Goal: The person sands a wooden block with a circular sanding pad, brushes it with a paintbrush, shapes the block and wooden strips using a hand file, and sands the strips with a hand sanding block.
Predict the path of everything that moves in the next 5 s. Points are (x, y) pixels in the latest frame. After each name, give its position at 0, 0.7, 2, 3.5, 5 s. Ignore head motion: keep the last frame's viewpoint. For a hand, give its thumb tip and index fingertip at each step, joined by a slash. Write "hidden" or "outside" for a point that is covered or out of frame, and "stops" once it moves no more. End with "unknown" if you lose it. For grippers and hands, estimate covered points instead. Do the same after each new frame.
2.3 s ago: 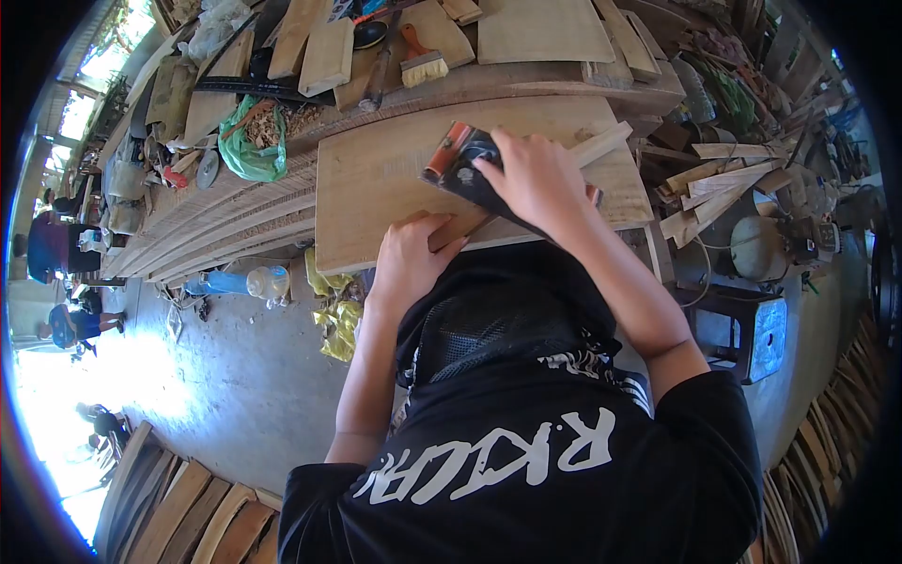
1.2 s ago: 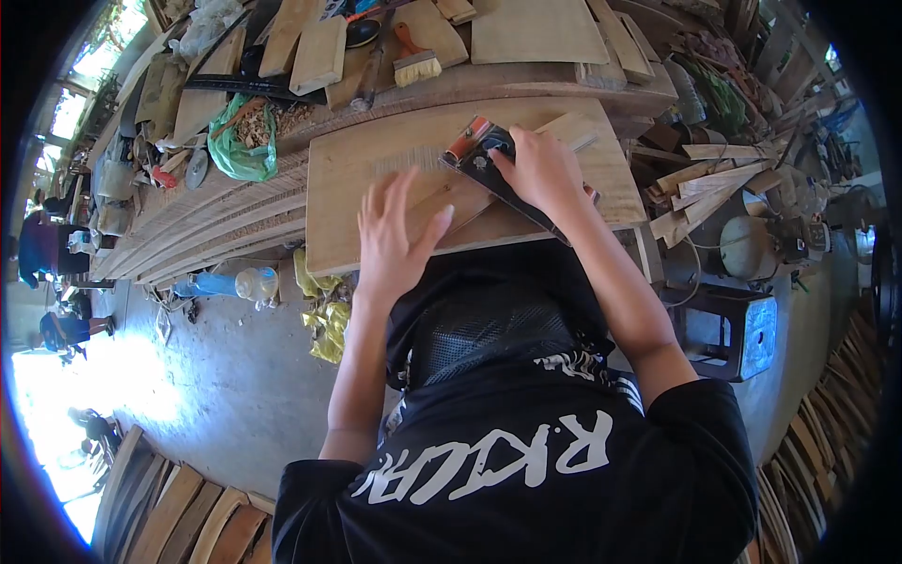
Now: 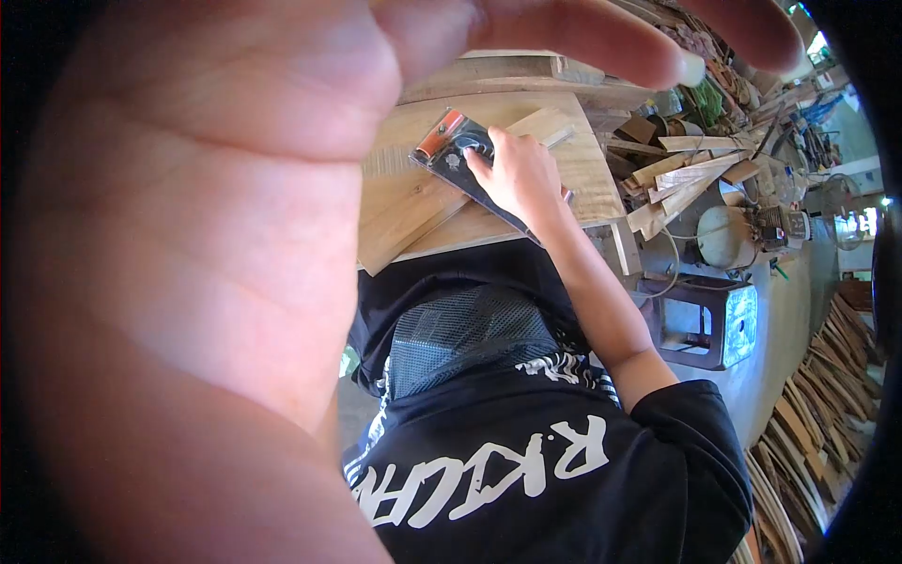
black and orange hand sanding block: (489, 175) (483, 171) (461, 168) (461, 168) (502, 160)
paired wooden strips: (454, 189) (454, 189) (454, 189) (457, 189) (470, 172)
right hand: (471, 152)/(496, 149) (463, 143)/(480, 127) (758, 379)/(674, 136) (455, 83)/(461, 59) (502, 124)/(514, 111)

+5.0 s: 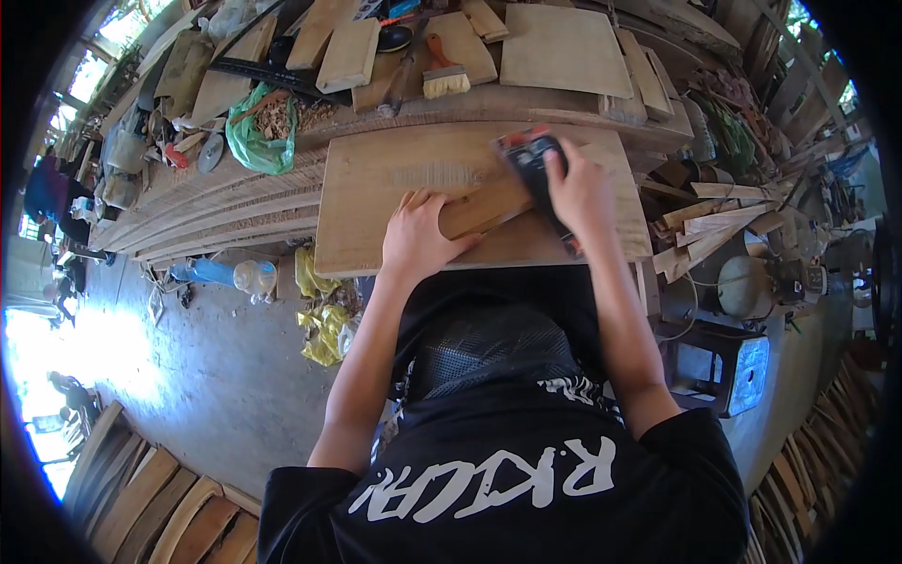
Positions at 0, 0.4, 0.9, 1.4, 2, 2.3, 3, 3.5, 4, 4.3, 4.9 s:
black and orange hand sanding block: (547, 189) (579, 187) (498, 204) (506, 203) (470, 229) (402, 215) (386, 205) (431, 174) (488, 168) (505, 172) (548, 173)
paired wooden strips: (514, 196) (512, 203) (500, 208) (508, 206) (510, 211) (500, 198) (500, 187) (506, 177) (517, 179) (510, 177) (483, 171)
left hand: (475, 237)/(451, 203) (457, 243)/(438, 206) (418, 193)/(416, 189) (423, 182)/(410, 163) (481, 219)/(478, 204) (398, 194)/(382, 149) (391, 182)/(371, 162) (433, 151)/(416, 127) (501, 158)/(471, 124) (495, 149)/(466, 110) (427, 166)/(414, 175)
right hand: (550, 154)/(561, 143) (579, 155)/(589, 145) (496, 177)/(506, 163) (496, 183)/(509, 173) (540, 188)/(547, 177) (531, 195)/(548, 176) (510, 200)/(537, 185) (530, 131)/(548, 166) (539, 124)/(540, 153) (559, 122)/(557, 109) (550, 172)/(560, 132)

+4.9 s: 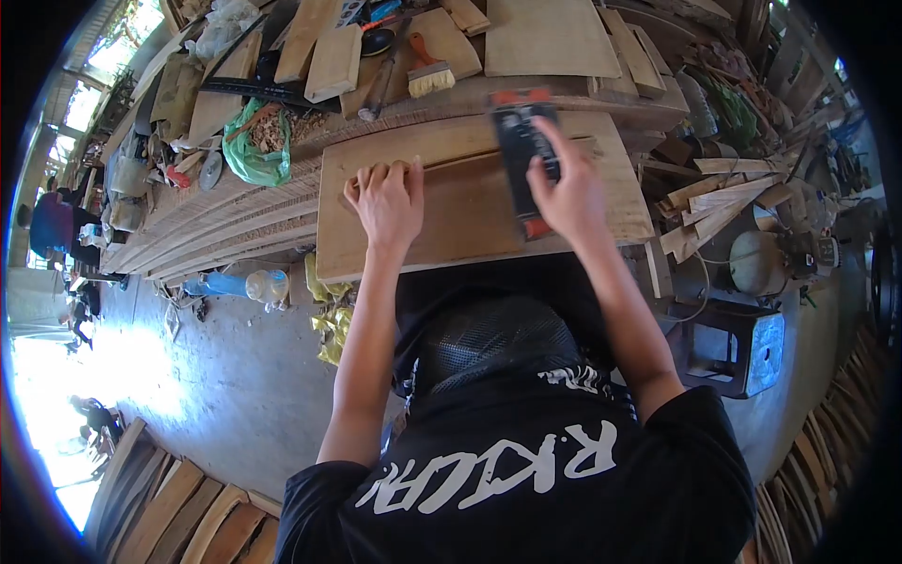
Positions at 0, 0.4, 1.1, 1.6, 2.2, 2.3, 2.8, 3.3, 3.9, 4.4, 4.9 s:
black and orange hand sanding block: (533, 161) (627, 158) (572, 103) (574, 96) (591, 150) (597, 158) (606, 167) (613, 157) (695, 151) (713, 173) (702, 185)
paired wooden strips: (474, 165) (460, 166) (458, 163) (460, 161) (462, 169) (464, 171) (474, 173) (475, 181) (466, 181) (471, 189) (461, 197)
left hand: (417, 165)/(406, 175) (391, 178)/(382, 190) (388, 175)/(381, 190) (388, 175)/(382, 189) (409, 189)/(386, 183) (416, 199)/(388, 183) (421, 204)/(387, 196) (433, 216)/(403, 205) (396, 231)/(371, 210) (388, 239)/(356, 217) (385, 242)/(358, 218)
right hand: (538, 160)/(543, 119) (633, 156)/(647, 130) (579, 127)/(593, 114) (586, 130)/(599, 119) (594, 183)/(595, 162) (595, 190)/(590, 169) (585, 204)/(582, 188) (597, 186)/(586, 177) (678, 202)/(683, 207) (680, 224)/(689, 223) (665, 232)/(680, 231)

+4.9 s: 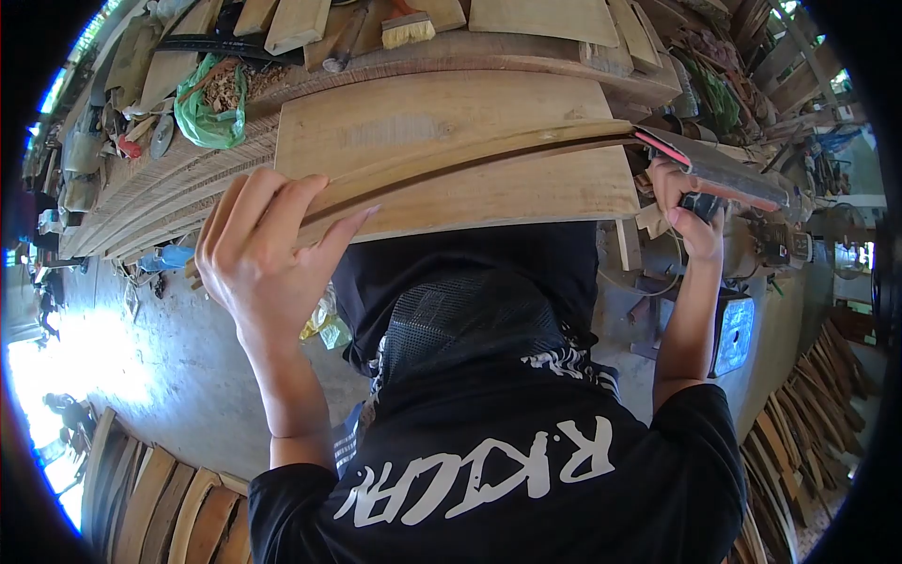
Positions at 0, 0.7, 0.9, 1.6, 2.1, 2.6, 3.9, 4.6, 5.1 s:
black and orange hand sanding block: (712, 172) (617, 151) (611, 138) (597, 134) (599, 126) (608, 110) (586, 153) (588, 153) (584, 142)
paired wooden strips: (444, 158) (456, 164) (454, 163) (444, 160) (439, 160) (460, 154) (511, 160) (489, 185) (493, 184)
left hand: (350, 211)/(317, 183) (409, 189)/(373, 165) (414, 182)/(379, 163) (408, 179)/(379, 163) (375, 189)/(348, 165) (402, 187)/(371, 168) (473, 238)/(459, 208) (449, 281)/(445, 208) (446, 196)/(496, 199)
right hand: (669, 216)/(680, 215) (614, 198)/(616, 179) (604, 188)/(615, 173) (573, 182)/(598, 176) (573, 172)/(600, 173) (571, 139)/(576, 126) (535, 162)/(551, 139) (533, 160)/(553, 141) (531, 148)/(546, 137)

